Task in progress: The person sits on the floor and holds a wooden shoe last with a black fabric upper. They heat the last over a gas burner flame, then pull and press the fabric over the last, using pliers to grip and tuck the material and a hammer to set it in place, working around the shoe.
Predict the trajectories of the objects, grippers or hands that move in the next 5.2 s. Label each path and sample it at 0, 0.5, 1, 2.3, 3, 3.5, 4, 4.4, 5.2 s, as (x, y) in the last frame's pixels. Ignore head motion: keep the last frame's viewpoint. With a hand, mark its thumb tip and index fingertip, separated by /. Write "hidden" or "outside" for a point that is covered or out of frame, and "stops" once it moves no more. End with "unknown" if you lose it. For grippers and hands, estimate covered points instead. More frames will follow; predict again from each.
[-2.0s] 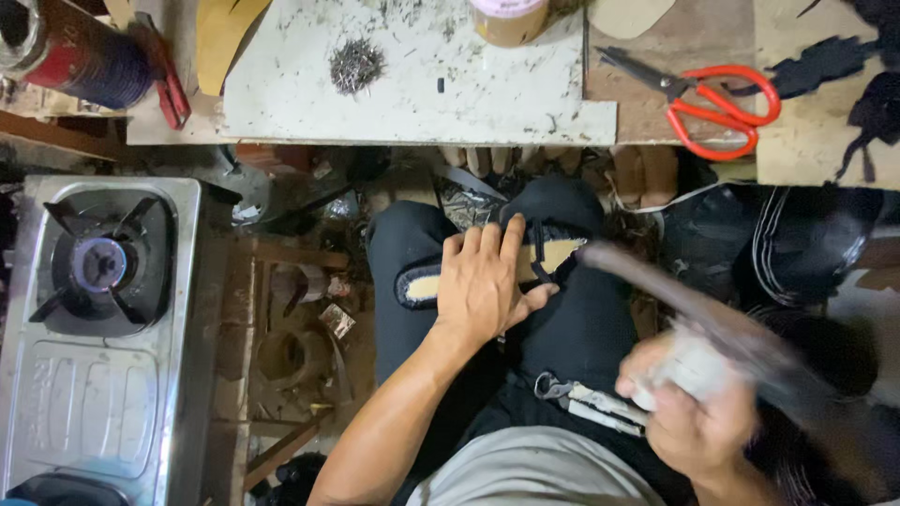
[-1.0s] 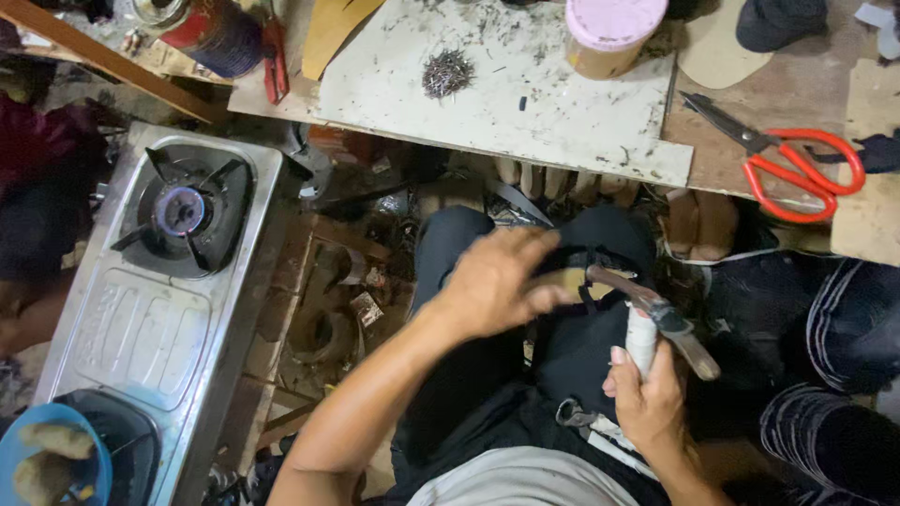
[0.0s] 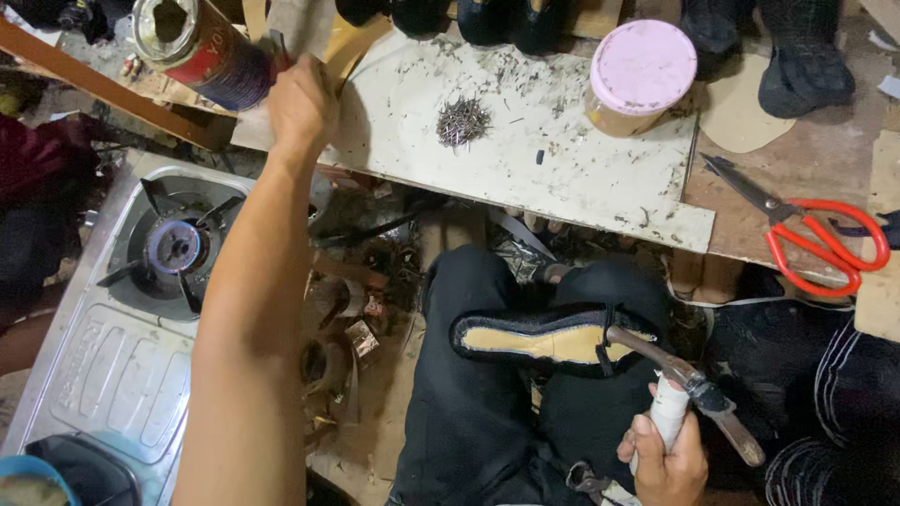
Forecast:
hammer with white wrapped handle: (671, 401) (699, 436) (665, 419) (655, 303) (634, 466) (634, 394) (644, 383) (645, 390) (521, 351)
black shoe on a wooden last: (551, 340) (551, 340) (551, 340) (531, 320) (536, 311) (534, 320) (533, 316) (534, 312) (525, 303)
tan sole strip: (346, 51) (537, 403) (559, 462) (527, 347) (525, 332) (533, 330) (529, 325) (532, 323) (502, 311)
left hand: (337, 50)/(328, 57) (485, 393)/(472, 376) (499, 448)/(497, 421) (472, 337)/(463, 299) (470, 321)/(461, 291) (470, 321)/(461, 291) (469, 313)/(458, 284) (470, 312)/(461, 283) (405, 293)/(440, 270)
right hand: (643, 418)/(654, 391) (627, 469)/(670, 430) (618, 461)/(643, 418) (610, 352)/(635, 321) (585, 418)/(597, 371) (636, 432)/(640, 406) (639, 406)/(661, 379) (636, 425)/(651, 415) (504, 379)/(517, 339)

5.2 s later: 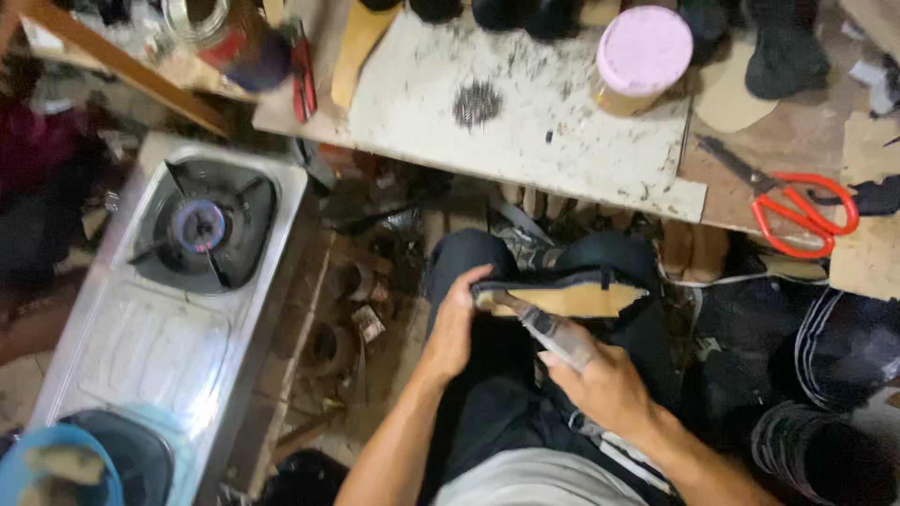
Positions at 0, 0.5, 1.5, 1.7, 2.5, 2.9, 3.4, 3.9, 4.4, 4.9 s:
hammer with white wrapped handle: (557, 336) (606, 192) (641, 176) stops
black shoe on a wooden last: (560, 295) (553, 307) outside outside outside outside outside outside hidden hidden
wooden shoe last marked 191: hidden hidden outside outside outside outside (606, 282) (438, 239) (205, 101) (159, 142)
left hand: (465, 289)/(488, 269) (495, 307)/(490, 284) (549, 276)/(547, 258) (552, 269)/(550, 257) (581, 276)/(580, 262) (554, 291)/(556, 278) (594, 329)/(615, 308) (442, 292)/(435, 270) (224, 164)/(195, 154) (160, 180)/(124, 186)
right hand: (550, 359)/(558, 325) (624, 225)/(629, 184) outside outside outside outside (617, 375)/(669, 320) (577, 335)/(585, 290) (574, 332)/(573, 306) (570, 316)/(569, 295)

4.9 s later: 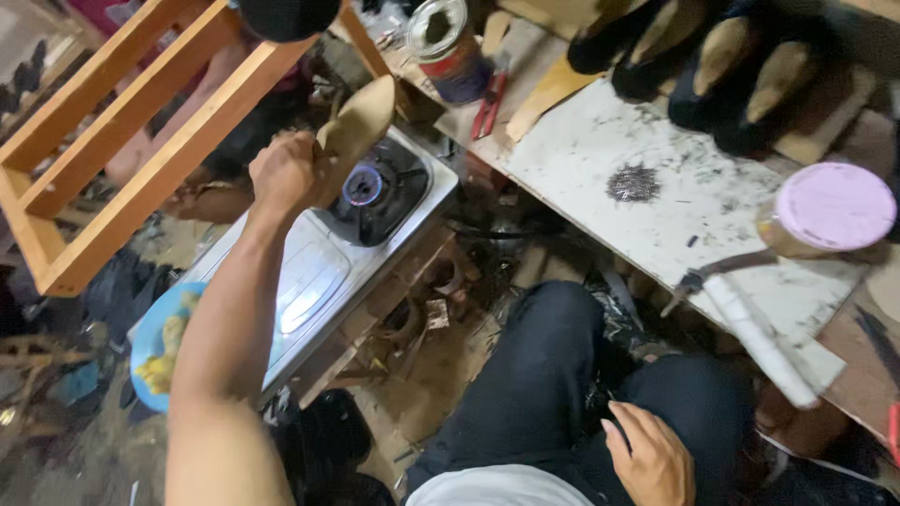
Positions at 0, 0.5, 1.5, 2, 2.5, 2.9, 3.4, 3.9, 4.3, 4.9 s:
wooden shoe last marked 191: (352, 134) (308, 204) (541, 291) (597, 404) (626, 401) (622, 402) (612, 395) (612, 395) (627, 424) (637, 457)
black fabric shoe upper: (288, 15) (288, 15) (288, 15) (288, 15) (288, 15) (351, 41) (345, 133) (385, 206) (572, 366) (560, 410)
left hand: (339, 158)/(314, 153) (288, 220)/(274, 210) (516, 341)/(506, 334) (544, 356)/(539, 330) (471, 222)/(463, 193) (295, 67)/(328, 80) (354, 171)/(352, 171) (397, 256)/(395, 252) (573, 457)/(577, 434) (527, 384)/(538, 376)
right hand: (608, 422)/(616, 401) (603, 414)/(611, 395) (552, 385)/(594, 331) (631, 472)/(609, 388) (672, 450)/(684, 406) (675, 464)/(675, 441) (668, 459)/(669, 436) (654, 454)/(659, 428) (597, 474)/(607, 439) outside

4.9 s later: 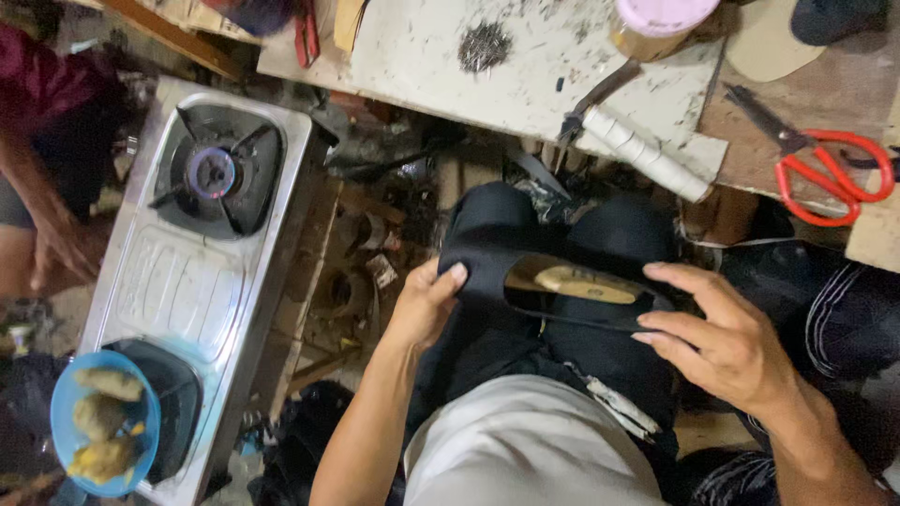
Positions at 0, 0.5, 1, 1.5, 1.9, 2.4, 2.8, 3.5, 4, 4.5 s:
wooden shoe last marked 191: (570, 282) (555, 293) (562, 285) (558, 281) (557, 279) (556, 294) (552, 314) (549, 331) (593, 283) (612, 264)
black fabric shoe upper: (495, 277) (491, 270) (495, 269) (488, 266) (488, 266) (485, 272) (502, 272) (503, 279) (510, 271) (531, 279)
left hand: (460, 270)/(470, 259) (452, 269)/(451, 267) (458, 264)/(456, 262) (458, 258)/(455, 255) (457, 255)/(454, 256) (442, 266)/(439, 267) (442, 287)/(440, 287) (441, 283)/(439, 281) (459, 274)/(456, 273) (490, 292)/(490, 292)
right hand: (648, 342)/(649, 319) (624, 334)/(637, 301) (621, 329)/(638, 287) (626, 316)/(634, 282) (625, 316)/(633, 277) (630, 330)/(640, 282) (630, 340)/(647, 298) (636, 393)/(644, 344) (676, 305)/(697, 270) (525, 310)/(536, 288)

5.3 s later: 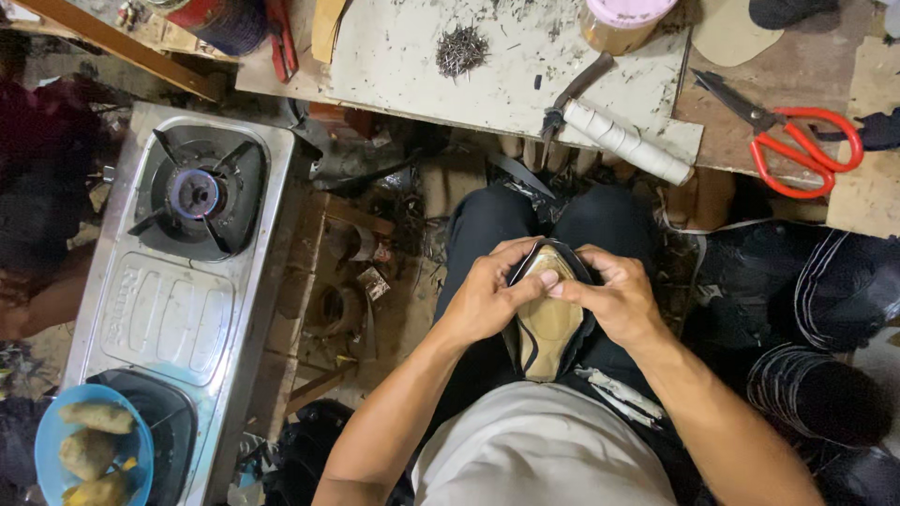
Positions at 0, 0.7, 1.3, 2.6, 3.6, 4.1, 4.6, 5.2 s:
wooden shoe last marked 191: (547, 320) (538, 307) (560, 337) (575, 358) (555, 364) (553, 351) (544, 328) (613, 300)
black fabric shoe upper: (560, 253) (570, 278) (575, 294) (593, 319) (565, 317) (574, 306) (570, 292) (545, 278)
pliers with white wrapped handles: (619, 394) (606, 384) (605, 352) (626, 356) (602, 373) (604, 380) (604, 386) (631, 428)
left hand: (547, 280)/(545, 250) (533, 252)/(536, 231) (564, 317)/(571, 280) (571, 335)/(599, 305) (547, 321)/(564, 296) (543, 321)/(557, 277) (526, 300)/(534, 249) (500, 261)/(502, 217)
right hand: (557, 288)/(557, 272) (625, 402)/(623, 369) (618, 378)/(589, 359) (612, 372)/(624, 372) (592, 374)/(597, 391) (590, 365)/(588, 343) (602, 395)/(617, 394) (643, 379)/(642, 332)

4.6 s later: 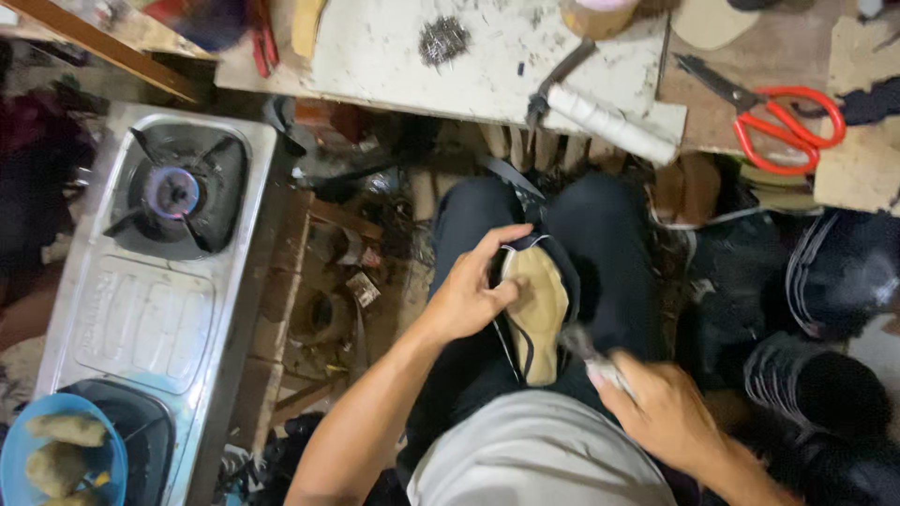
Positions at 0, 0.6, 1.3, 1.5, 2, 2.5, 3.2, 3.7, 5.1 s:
wooden shoe last marked 191: (536, 309) (606, 272) (558, 285) (554, 287) (541, 333) (564, 323) (567, 334) (572, 343) (558, 329)
black fabric shoe upper: (561, 270) (534, 253) (515, 268) (511, 267) (503, 260) (510, 263) (501, 288) (505, 288) (498, 294)
pliers with white wrapped handles: (600, 365) (632, 394) stops
left hand: (516, 280)/(522, 227) (487, 235)/(488, 192) (494, 264)/(500, 242) (494, 270)/(503, 247) (498, 305)/(502, 268) (488, 277)/(490, 249) (465, 264)/(460, 260) (458, 279)/(460, 280) (438, 279)/(438, 289)
right hand: (599, 380)/(615, 379) (642, 353)/(638, 307) (602, 357)/(634, 308) (605, 354)/(631, 328) (597, 426)/(609, 363) (587, 383)/(610, 340) (607, 382)/(614, 337) (611, 389)/(616, 352) (616, 382)/(620, 326)

